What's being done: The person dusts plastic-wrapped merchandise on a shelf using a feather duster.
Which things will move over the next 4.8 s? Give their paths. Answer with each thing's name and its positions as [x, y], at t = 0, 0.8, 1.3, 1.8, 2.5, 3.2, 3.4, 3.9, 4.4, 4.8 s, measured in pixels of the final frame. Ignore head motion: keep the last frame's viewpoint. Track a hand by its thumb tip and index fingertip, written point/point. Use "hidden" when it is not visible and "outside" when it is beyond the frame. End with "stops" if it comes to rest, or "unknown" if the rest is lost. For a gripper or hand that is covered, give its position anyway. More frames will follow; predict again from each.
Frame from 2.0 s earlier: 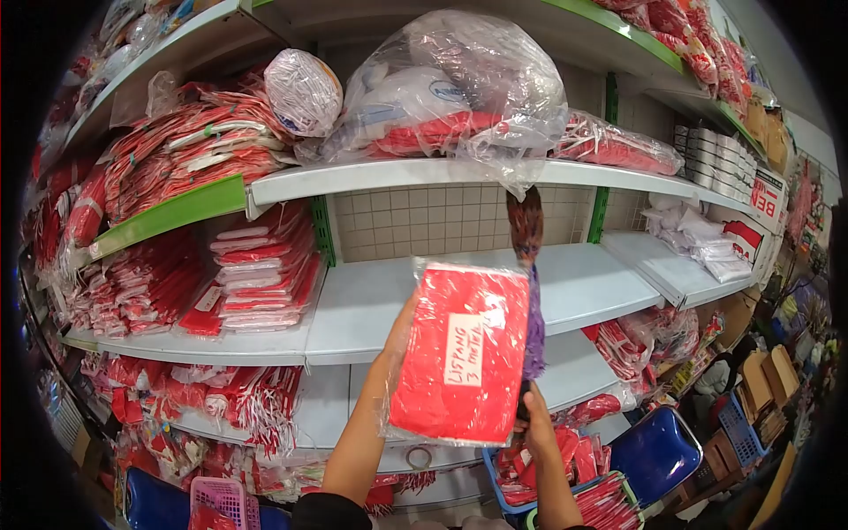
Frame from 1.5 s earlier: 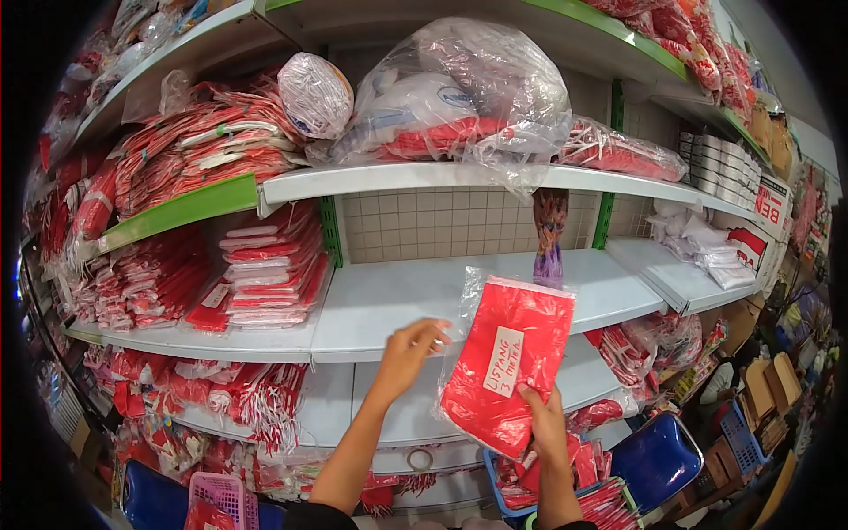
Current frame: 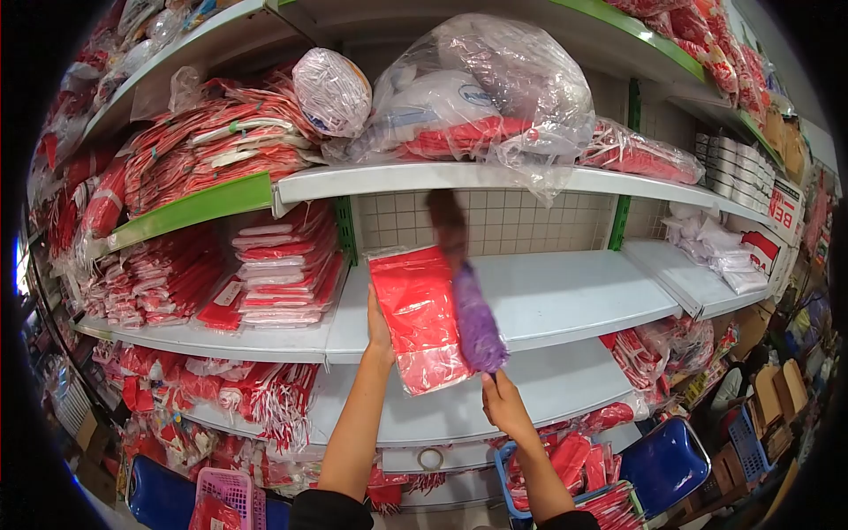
purple and brown feather duster: [473, 307] [495, 346] [421, 329] [499, 293] stops
red cloth in labeled plastic packet: [420, 319] [419, 318] [437, 315] [434, 324] [422, 321] [305, 282] [291, 253] [279, 240] [272, 238] [282, 230]
left hand: [371, 283]/[404, 277] [367, 288]/[400, 281] [366, 286]/[399, 278] [376, 284]/[410, 282] [375, 283]/[406, 283] [263, 270]/[251, 243] [277, 295]/[272, 270] [238, 256]/[249, 251] [255, 264]/[257, 255] [255, 273]/[250, 252]
right hand: [482, 380]/[480, 385] [501, 428]/[502, 441] [476, 394]/[481, 404] [524, 336]/[531, 322] [472, 299]/[424, 292] [332, 266]/[297, 252] [293, 228]/[267, 218] [280, 207]/[284, 216] [223, 275]/[209, 255] [250, 248]/[245, 231]

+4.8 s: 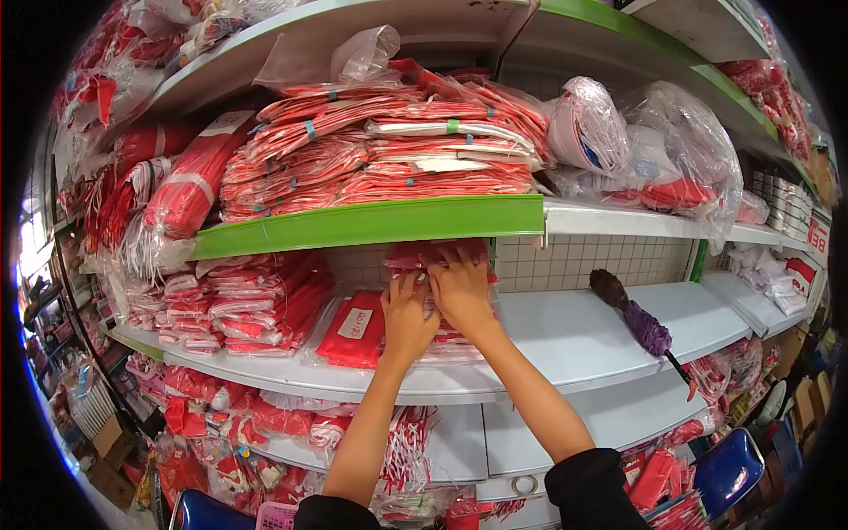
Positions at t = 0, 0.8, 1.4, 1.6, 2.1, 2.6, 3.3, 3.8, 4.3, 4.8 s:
red cloth in labeled plastic packet: outside outside outside outside outside outside outside outside [247, 513] [244, 464]
left hand: [439, 306]/[429, 281] [428, 306]/[421, 278] [375, 466]/[362, 451] outside outside outside outside outside [224, 528]/[239, 527] [205, 475]/[216, 471]
right hand: [435, 276]/[427, 255] [430, 289]/[429, 258] [421, 492]/[413, 483] outside outside outside outside outside [247, 496]/[246, 495] [265, 460]/[258, 445]

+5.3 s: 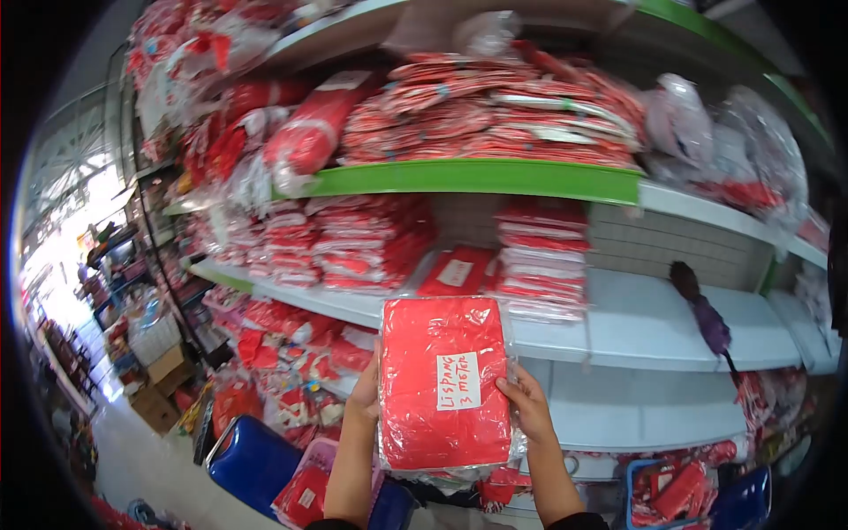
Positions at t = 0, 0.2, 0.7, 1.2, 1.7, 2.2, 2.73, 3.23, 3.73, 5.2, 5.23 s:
purple and brown feather duster: [708, 319] [708, 319] [708, 319] [714, 326] [664, 361] [625, 366] [675, 360] [627, 372] [648, 389] [663, 379] [678, 378]
red cloth in labeled plastic packet: [445, 383] [547, 376] [674, 364] [665, 334] [658, 334] stops
left hand: [371, 342]/[407, 339] [485, 331]/[528, 337] [673, 351]/[676, 354] [661, 310]/[666, 317] [643, 291]/[662, 299] [631, 292]/[649, 302] [631, 291]/[656, 303] [621, 294]/[638, 301] [627, 298]/[644, 301] [643, 295]/[656, 301] [645, 297]/[656, 303]
right hand: [498, 380]/[493, 360] [606, 379]/[600, 361] [739, 353]/[750, 336] [722, 389]/[731, 380] [668, 430]/[661, 437] [653, 434]/[653, 444] [664, 423]/[661, 432] [654, 437]/[651, 443] [650, 455]/[650, 459] [664, 447]/[665, 449] [672, 443]/[670, 447]

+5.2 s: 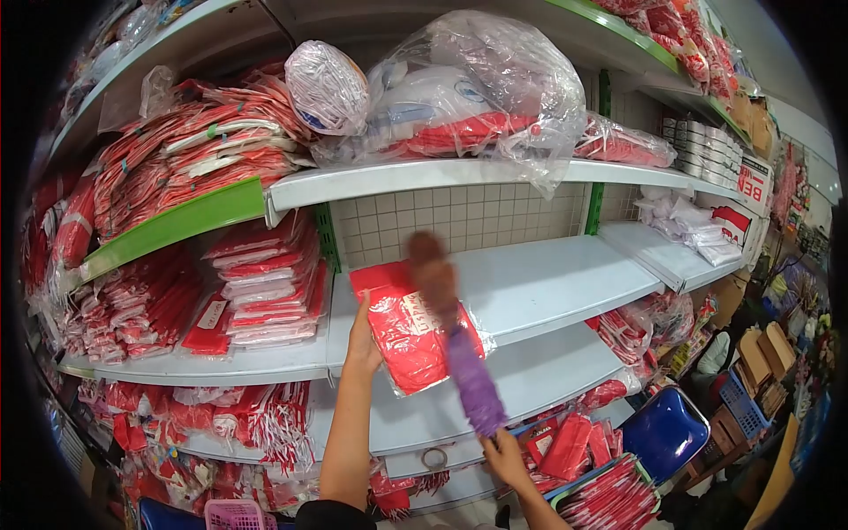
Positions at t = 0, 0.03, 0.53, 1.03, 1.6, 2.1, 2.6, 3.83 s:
purple and brown feather duster: [465, 360] [483, 356] [513, 275] [504, 298] [463, 371] [420, 341] [420, 316] [431, 365]
red cloth in labeled plastic packet: [416, 326] [414, 324] [476, 360] [483, 355] [407, 318] [407, 323] stops
left hand: [366, 292]/[392, 292] [370, 293]/[393, 294] [440, 318]/[449, 319] [498, 354]/[502, 350] [356, 288]/[379, 279] [343, 292]/[366, 281] [347, 291]/[372, 284] [343, 296]/[361, 287]
right hand: [481, 438]/[486, 438] [487, 432]/[491, 435] [503, 401]/[506, 381] [483, 398]/[491, 379] [472, 449]/[473, 459] [459, 411]/[465, 430] [448, 372]/[452, 392] [460, 442]/[468, 455]

